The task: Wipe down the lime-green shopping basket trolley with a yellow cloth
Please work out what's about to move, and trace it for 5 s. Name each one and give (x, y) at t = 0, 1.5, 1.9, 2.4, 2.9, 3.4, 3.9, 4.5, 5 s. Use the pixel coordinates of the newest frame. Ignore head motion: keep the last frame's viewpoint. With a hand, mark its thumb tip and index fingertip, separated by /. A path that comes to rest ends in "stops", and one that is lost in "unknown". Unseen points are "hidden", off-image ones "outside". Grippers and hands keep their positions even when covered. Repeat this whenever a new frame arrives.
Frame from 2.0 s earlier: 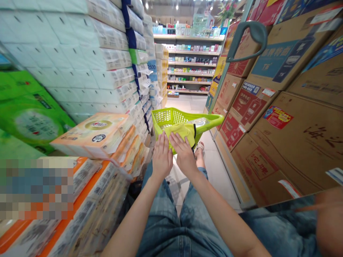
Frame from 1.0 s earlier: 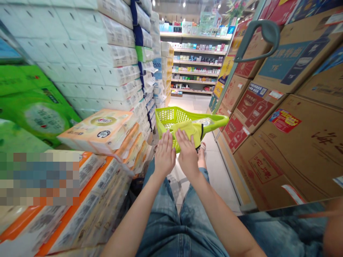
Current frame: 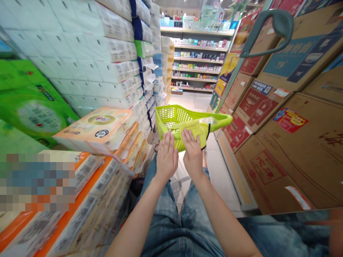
lime-green shopping basket trolley: (184, 124) (190, 126) (193, 129) (190, 131) (190, 126) (190, 126) (191, 129) stops
yellow cloth with black trim: (196, 133) (215, 122) (214, 129) (225, 133) (210, 131) (219, 121) (220, 123) stops
left hand: (176, 150)/(173, 134) (205, 144)/(202, 126) (195, 148)/(196, 133) (185, 150)/(188, 134) (187, 149)/(190, 132) (188, 146)/(191, 129) (188, 149)/(192, 131) stops
right hand: (190, 149)/(183, 130) (216, 132)/(212, 118) (215, 139)/(212, 124) (221, 146)/(229, 129) (208, 143)/(209, 130) (223, 127)/(217, 120) (224, 128)/(219, 123) (225, 130)/(219, 125) (225, 130)/(220, 125)

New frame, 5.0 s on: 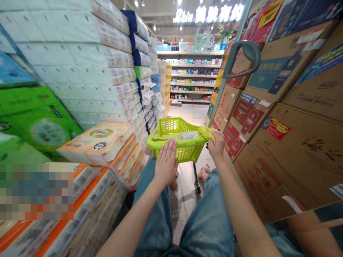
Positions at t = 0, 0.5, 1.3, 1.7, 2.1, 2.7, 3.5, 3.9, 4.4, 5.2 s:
yellow cloth with black trim: (207, 133) (208, 135) (201, 134) (202, 132) (191, 138) (204, 136) (187, 140) (205, 137) (204, 132) (204, 142)
right hand: (211, 139)/(206, 134) (211, 140)/(206, 136) (205, 140)/(200, 134) (202, 141)/(200, 130) (191, 150)/(188, 137) (198, 147)/(201, 135) (184, 153)/(183, 140) (198, 149)/(202, 135) (202, 140)/(199, 128) (196, 154)/(200, 140)

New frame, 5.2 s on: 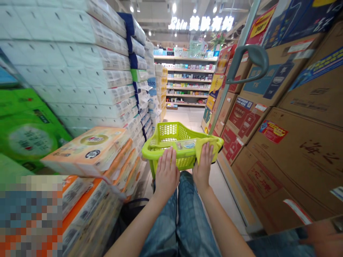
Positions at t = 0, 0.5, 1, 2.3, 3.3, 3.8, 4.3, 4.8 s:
right hand: (199, 160)/(203, 145) (208, 160)/(211, 142) (199, 163)/(200, 147) (195, 165)/(200, 147) (198, 164)/(205, 147) (204, 161)/(211, 145) (203, 163)/(208, 146) (204, 162)/(211, 145)

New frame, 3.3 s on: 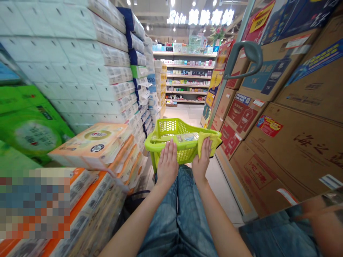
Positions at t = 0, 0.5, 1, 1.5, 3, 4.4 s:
yellow cloth with black trim: (208, 143) (213, 140) (211, 141) (213, 139) (213, 139) (194, 144)
right hand: (198, 156)/(204, 140) (203, 154)/(210, 138) (202, 155)/(207, 139) (203, 155)/(210, 138) (204, 153)/(211, 136) (192, 157)/(189, 145)

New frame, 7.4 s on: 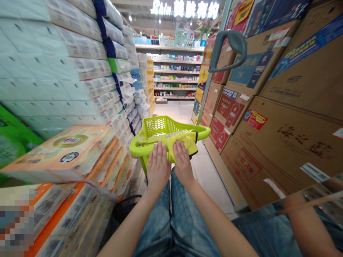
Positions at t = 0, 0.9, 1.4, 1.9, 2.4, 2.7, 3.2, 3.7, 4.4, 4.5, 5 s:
yellow cloth with black trim: (182, 144) (191, 142) (181, 145) (180, 145) (178, 146) (203, 136) (189, 131) (195, 131) (193, 131) (192, 132) (189, 133)
left hand: (167, 159)/(164, 145) (167, 161)/(164, 145) (167, 161)/(164, 145) (167, 161)/(164, 145) (166, 161)/(164, 144) (167, 162)/(164, 144) (167, 160)/(165, 140) (165, 153)/(164, 135) (166, 152)/(162, 136) (165, 153)/(162, 137) (166, 155)/(164, 135)
right hand: (182, 157)/(180, 144) (186, 156)/(187, 142) (180, 157)/(178, 143) (178, 158)/(176, 144) (177, 161)/(173, 146) (200, 150)/(197, 132) (188, 145)/(176, 132) (191, 142)/(182, 129) (188, 143)/(180, 128) (188, 143)/(180, 128) (180, 143)/(174, 129)

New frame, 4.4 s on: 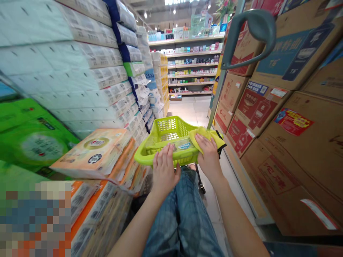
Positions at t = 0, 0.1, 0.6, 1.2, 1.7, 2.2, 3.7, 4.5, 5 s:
yellow cloth with black trim: (207, 140) (207, 140) (202, 142) (192, 142) (196, 141) (209, 141) (192, 149) (202, 145) (191, 150)
right hand: (202, 152)/(193, 135) (201, 152)/(192, 136) (193, 152)/(185, 137) (189, 155)/(178, 141) (192, 155)/(182, 140) (202, 154)/(194, 137) (189, 164)/(179, 148) (199, 161)/(190, 144) (186, 166)/(178, 147)

